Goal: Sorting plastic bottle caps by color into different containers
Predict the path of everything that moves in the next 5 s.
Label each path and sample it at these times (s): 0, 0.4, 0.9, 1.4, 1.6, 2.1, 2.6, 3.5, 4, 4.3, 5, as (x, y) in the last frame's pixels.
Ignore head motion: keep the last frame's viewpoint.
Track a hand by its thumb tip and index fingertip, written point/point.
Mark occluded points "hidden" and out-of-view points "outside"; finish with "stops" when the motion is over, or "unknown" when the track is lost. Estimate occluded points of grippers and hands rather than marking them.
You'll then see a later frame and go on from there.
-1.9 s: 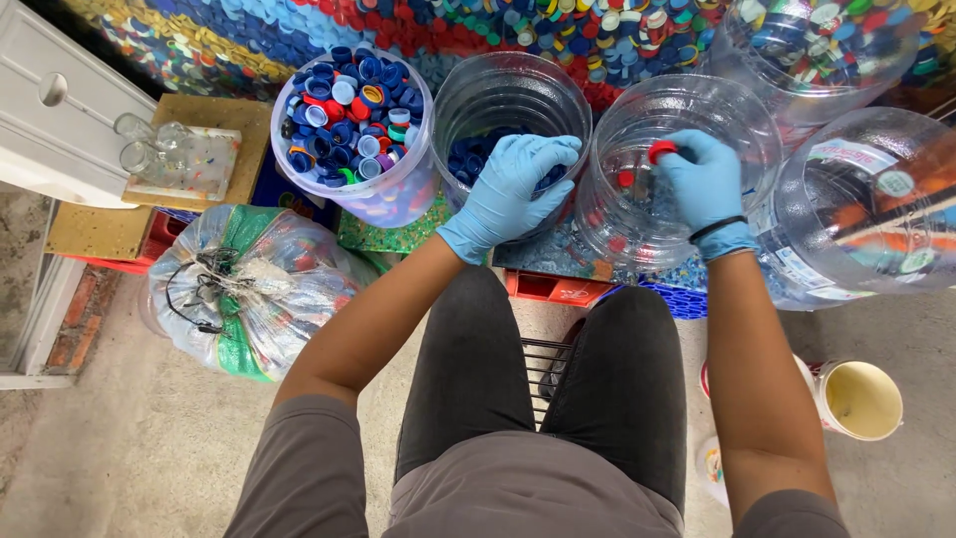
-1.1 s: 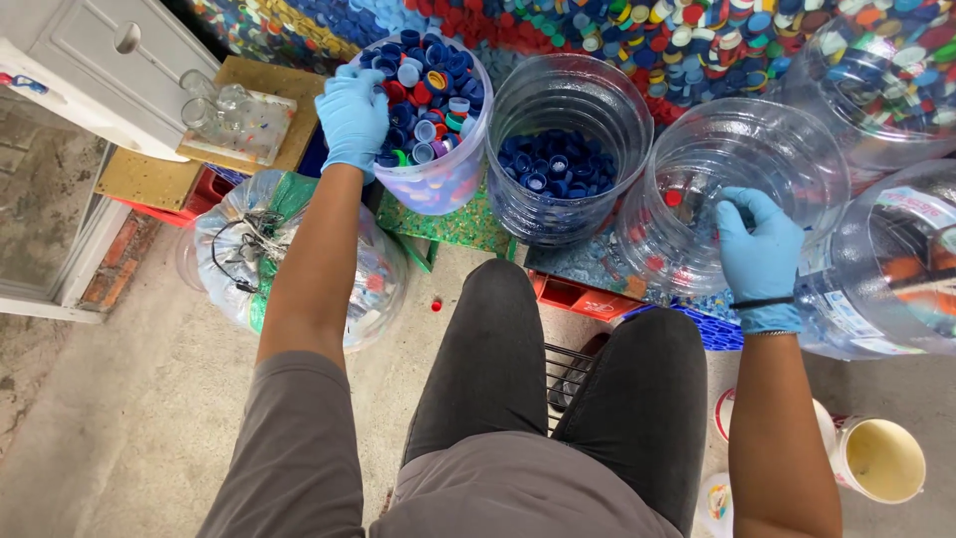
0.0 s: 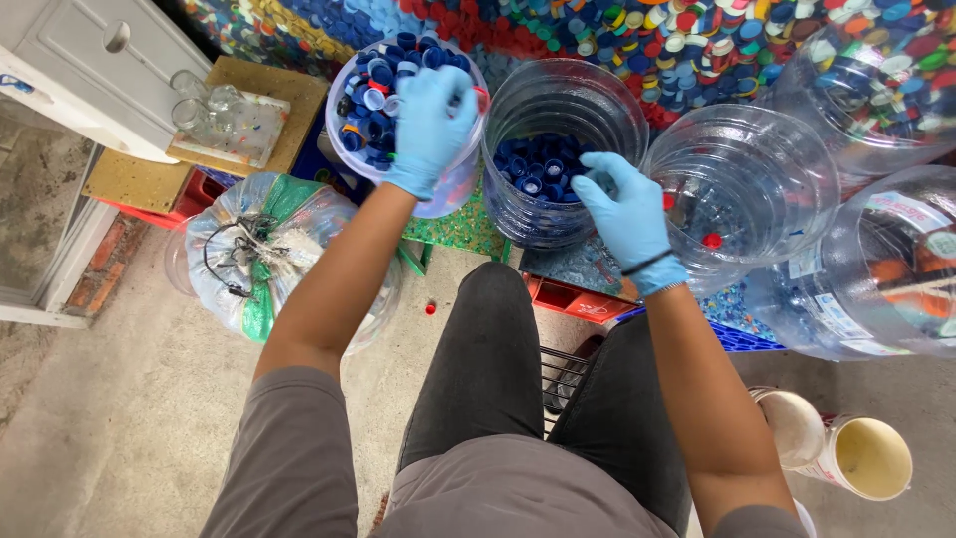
red bottle cap: (481, 99) (618, 162) hidden hidden hidden hidden hidden hidden hidden hidden hidden
red bottle cap: (419, 97) (419, 97) (419, 97) (419, 97) (419, 97) (409, 100) (535, 176) hidden hidden hidden hidden
left hand: (470, 93)/(469, 102) (614, 169)/(613, 162) (454, 134)/(461, 117) (421, 106)/(413, 72) (419, 109)/(417, 78) (408, 113)/(399, 105) (521, 177)/(526, 178) (407, 137)/(410, 110) (431, 118)/(424, 82) (435, 114)/(432, 98) (454, 111)/(450, 110)
right hand: (578, 179)/(581, 160) (609, 172)/(614, 161) (738, 210)/(744, 206) (696, 214)/(696, 206) (683, 215)/(683, 209) (635, 211)/(634, 204) (546, 172)/(540, 165) (758, 198)/(752, 198) (657, 220)/(651, 214) (627, 230)/(623, 222) (628, 228)/(625, 220)

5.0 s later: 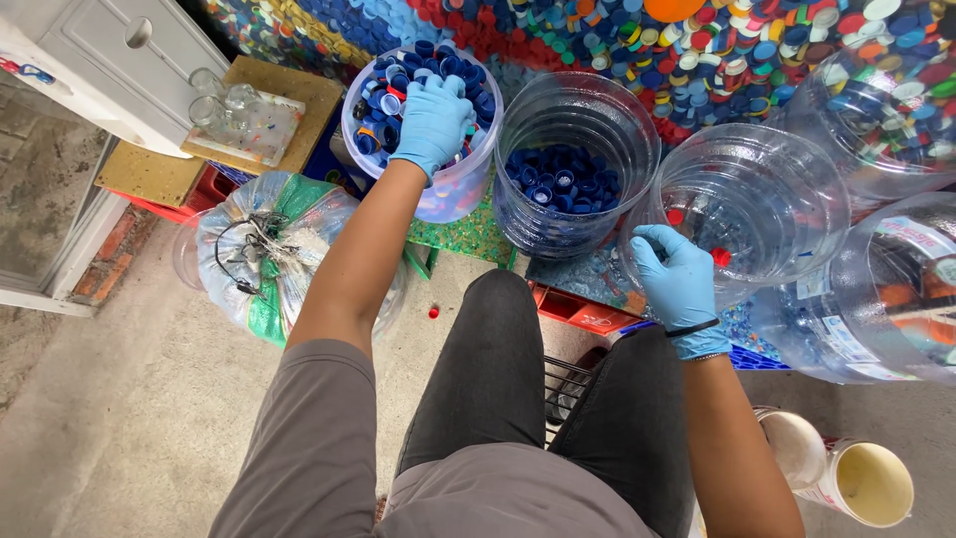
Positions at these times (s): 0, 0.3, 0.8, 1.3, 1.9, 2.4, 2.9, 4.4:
pale blue bottle cap: hidden hidden hidden hidden (429, 113) (471, 114) hidden hidden
left hand: (468, 118)/(464, 116) (459, 112)/(461, 115) (417, 106)/(412, 105) (421, 99)/(415, 100) (428, 123)/(419, 110) (447, 137)/(437, 94) (436, 141)/(434, 135) (438, 118)/(431, 111)
right hand: (636, 240)/(633, 232) (605, 225)/(605, 219) (540, 203)/(547, 195) (505, 180)/(506, 172) (437, 109)/(439, 98) (471, 110)/(480, 101) (878, 210)/(895, 214) (421, 142)/(426, 106)

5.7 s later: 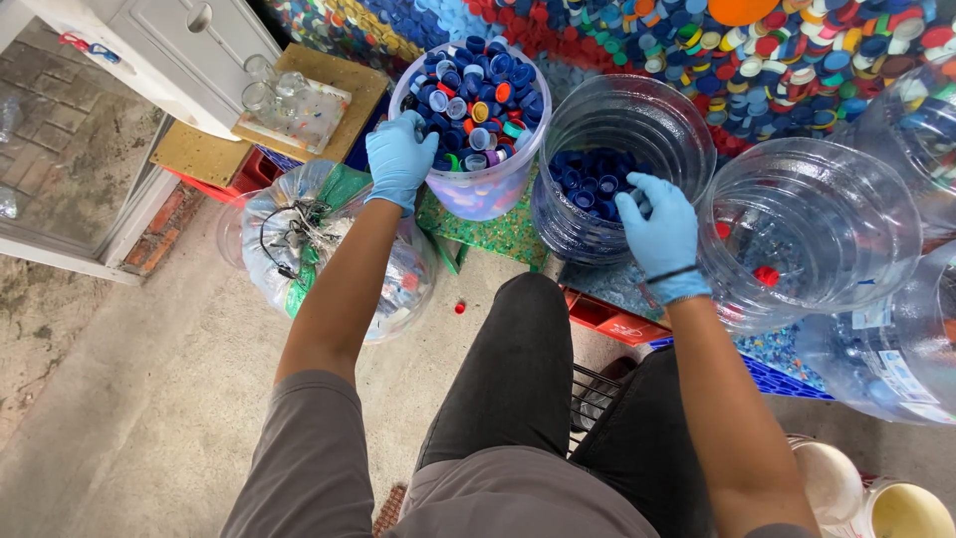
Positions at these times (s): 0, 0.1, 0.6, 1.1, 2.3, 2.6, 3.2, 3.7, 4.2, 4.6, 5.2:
dark blue bottle cap: hidden hidden (498, 153) (560, 189) hidden hidden hidden hidden hidden hidden hidden
dark blue bottle cap: hidden hidden hidden hidden hidden hidden hidden hidden (543, 153) (617, 156) hidden
left hand: (432, 137)/(422, 131) (425, 137)/(420, 131) (504, 150)/(505, 142) (551, 189)/(557, 175) (454, 146)/(453, 139) (545, 172)/(549, 170) (439, 161)/(435, 151) (441, 156)/(436, 150) (535, 164)/(534, 158) (488, 142)/(490, 132) (432, 139)/(429, 128)
right hand: (621, 197)/(628, 176) (619, 210)/(625, 192) (561, 229)/(575, 189) (561, 207)/(569, 172) (550, 206)/(558, 180) (546, 167)/(552, 131) (631, 185)/(645, 155) (592, 198)/(600, 175) (536, 168)/(537, 137) (603, 164)/(611, 136) (621, 200)/(626, 179)

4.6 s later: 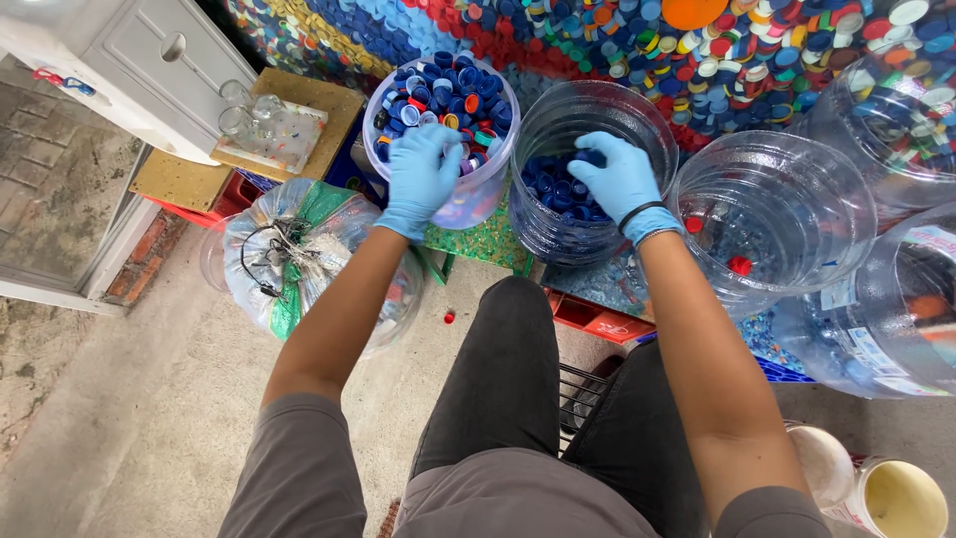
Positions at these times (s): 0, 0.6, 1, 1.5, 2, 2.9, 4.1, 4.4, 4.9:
dark blue bottle cap: hidden hidden (430, 141) (554, 165) hidden hidden hidden hidden hidden
left hand: (459, 149)/(459, 140) (406, 150)/(402, 140) (436, 141)/(434, 134) (532, 160)/(532, 146) (401, 148)/(400, 124) (409, 143)/(402, 141) (422, 140)/(421, 129) (423, 159)/(424, 133) (414, 138)/(409, 138)
right hand: (570, 164)/(575, 137) (590, 197)/(594, 177) (535, 196)/(541, 165) (544, 164)/(547, 155) (614, 173)/(624, 150) (585, 185)/(591, 168) (612, 164)/(623, 133) (588, 197)/(592, 173) (555, 194)/(561, 169)

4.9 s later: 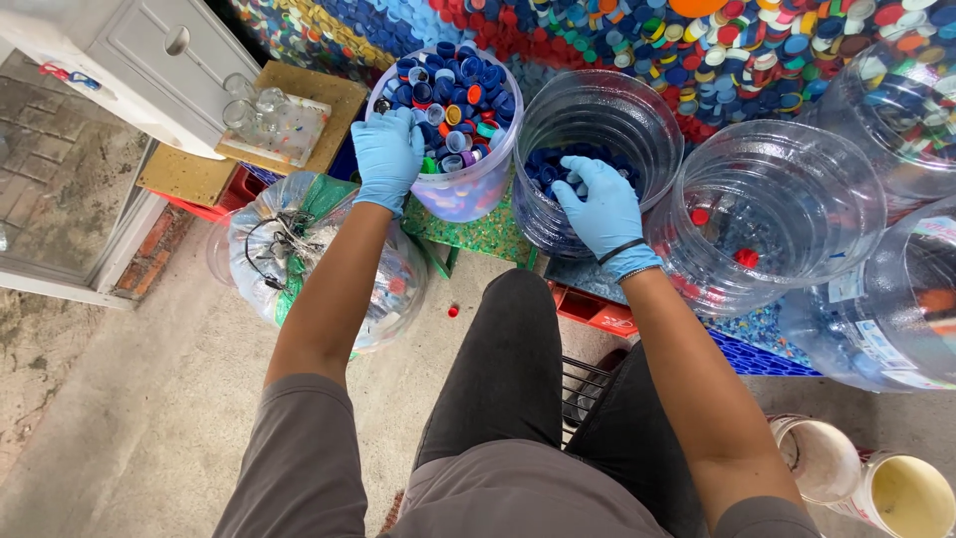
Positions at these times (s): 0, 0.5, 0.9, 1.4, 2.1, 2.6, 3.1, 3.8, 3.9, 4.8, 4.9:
blue bottle cap: hidden hidden hidden hidden (490, 126) (597, 151) hidden hidden hidden hidden hidden
dark blue bottle cap: hidden hidden hidden hidden hidden hidden hidden hidden hidden (522, 133) (574, 145)
left hand: (415, 130)/(411, 130) (526, 156)/(532, 144) (443, 130)/(443, 119) (416, 96)/(396, 71) (478, 124)/(483, 119) (444, 130)/(451, 121) (480, 133)/(458, 124) (446, 117)/(437, 117) (439, 118)/(435, 117) (530, 139)/(532, 123) (568, 158)/(575, 135)
right hand: (556, 185)/(562, 160) (515, 181)/(518, 138) (615, 159)/(625, 122) (579, 188)/(583, 165) (522, 169)/(525, 131) (580, 163)/(594, 130) (580, 181)/(586, 166) (568, 172)/(574, 152) (552, 171)/(558, 150) (563, 164)/(569, 144) (573, 159)/(579, 141)

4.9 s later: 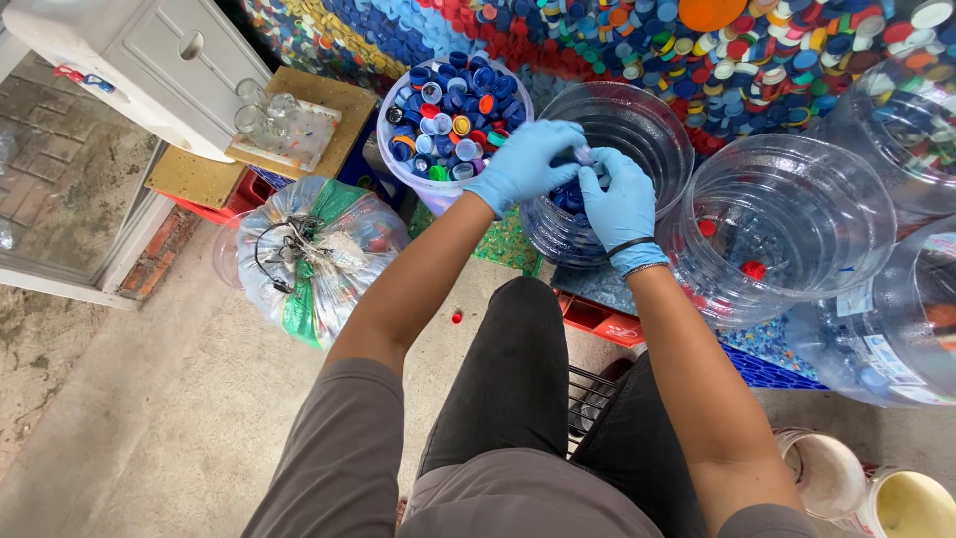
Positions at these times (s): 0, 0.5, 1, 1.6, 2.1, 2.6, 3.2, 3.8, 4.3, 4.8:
blue bottle cap: hidden hidden (537, 113) (597, 170) hidden hidden hidden hidden hidden hidden
left hand: (576, 168)/(584, 146) (509, 99)/(499, 85) (532, 126)/(541, 121) (460, 154)/(469, 145) (448, 149)/(441, 136) (449, 149)/(437, 134) (449, 151)/(439, 127) (503, 155)/(497, 128) (481, 140)/(488, 124) (505, 109)/(507, 69)
right hand: (582, 170)/(588, 152) (601, 176)/(605, 160) (568, 175)/(576, 142) (589, 181)/(597, 145) (595, 194)/(600, 171) (572, 186)/(575, 163) (575, 187)/(579, 165) (536, 164)/(532, 150) (608, 161)/(624, 137) (595, 186)/(602, 171)

